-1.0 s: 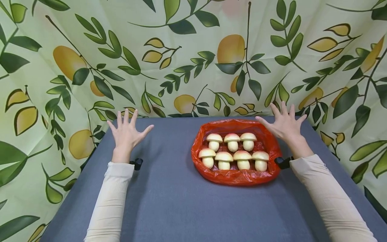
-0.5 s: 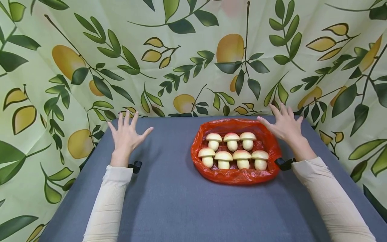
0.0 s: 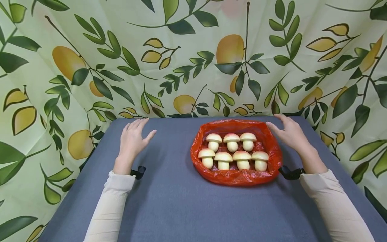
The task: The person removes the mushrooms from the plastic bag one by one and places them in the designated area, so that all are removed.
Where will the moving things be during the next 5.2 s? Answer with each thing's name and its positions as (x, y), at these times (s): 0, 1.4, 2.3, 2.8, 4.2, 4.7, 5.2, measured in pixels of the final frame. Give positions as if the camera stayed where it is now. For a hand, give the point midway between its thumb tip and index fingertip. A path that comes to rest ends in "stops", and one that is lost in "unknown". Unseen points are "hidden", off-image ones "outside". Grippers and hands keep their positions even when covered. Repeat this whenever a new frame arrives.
left hand: (152, 125) (184, 147) (207, 154) (212, 155) (210, 153) (209, 150) (206, 148)
right hand: (274, 119) (277, 142) (278, 149) stops

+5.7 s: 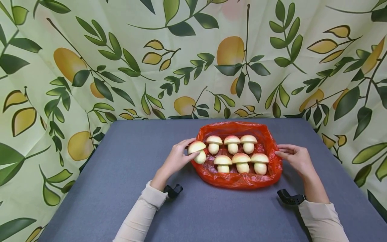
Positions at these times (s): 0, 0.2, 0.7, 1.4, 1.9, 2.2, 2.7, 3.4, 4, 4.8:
cream mushroom with reddish cap: (198, 151) (196, 151) (192, 151) (183, 148) (181, 147) (180, 145) stops
left hand: (200, 147) (198, 147) (193, 147) (184, 144) (181, 142) (180, 141) (180, 139) (180, 139) (180, 138) (175, 137)

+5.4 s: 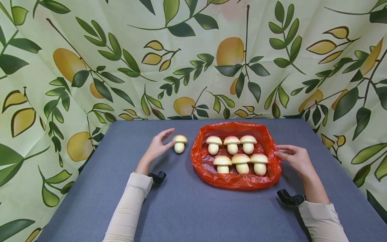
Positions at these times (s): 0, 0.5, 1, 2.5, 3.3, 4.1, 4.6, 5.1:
cream mushroom with reddish cap: (223, 164) (223, 164) (223, 164) (223, 164) (223, 164) (222, 161) (218, 159) (210, 156)
left hand: (176, 136) (184, 137) (196, 143) (228, 160) (228, 161) (226, 156) (221, 153) (213, 151)

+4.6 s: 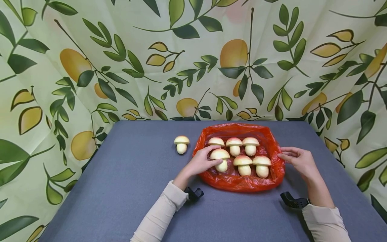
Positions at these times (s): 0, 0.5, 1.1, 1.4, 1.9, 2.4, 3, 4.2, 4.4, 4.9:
cream mushroom with reddish cap: (221, 160) (212, 157) (197, 154) (191, 155) (179, 155) (172, 149) (167, 146) stops
left hand: (224, 154) (215, 152) (199, 150) (193, 151) (181, 150) (173, 145) (168, 142) stops

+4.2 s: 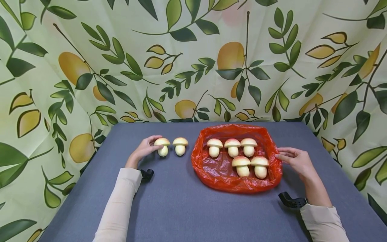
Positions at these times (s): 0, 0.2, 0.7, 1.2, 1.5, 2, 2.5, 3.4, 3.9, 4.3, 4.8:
left hand: (163, 142) (164, 142) (165, 141) (166, 140) (165, 140) (162, 138) (164, 135) (184, 145) (197, 152) (206, 154) (215, 156)

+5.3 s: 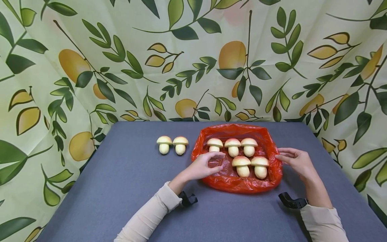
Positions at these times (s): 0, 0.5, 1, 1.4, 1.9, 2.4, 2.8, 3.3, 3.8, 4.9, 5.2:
cream mushroom with reddish cap: (242, 166) (242, 166) (242, 166) (242, 166) (243, 166) (243, 167) (243, 166) (242, 164) (241, 163) (226, 159) (222, 158)
left hand: (226, 163) (235, 165) (241, 161) (244, 160) (247, 162) (247, 163) (246, 162) (246, 160) (244, 158) (228, 154) (224, 153)

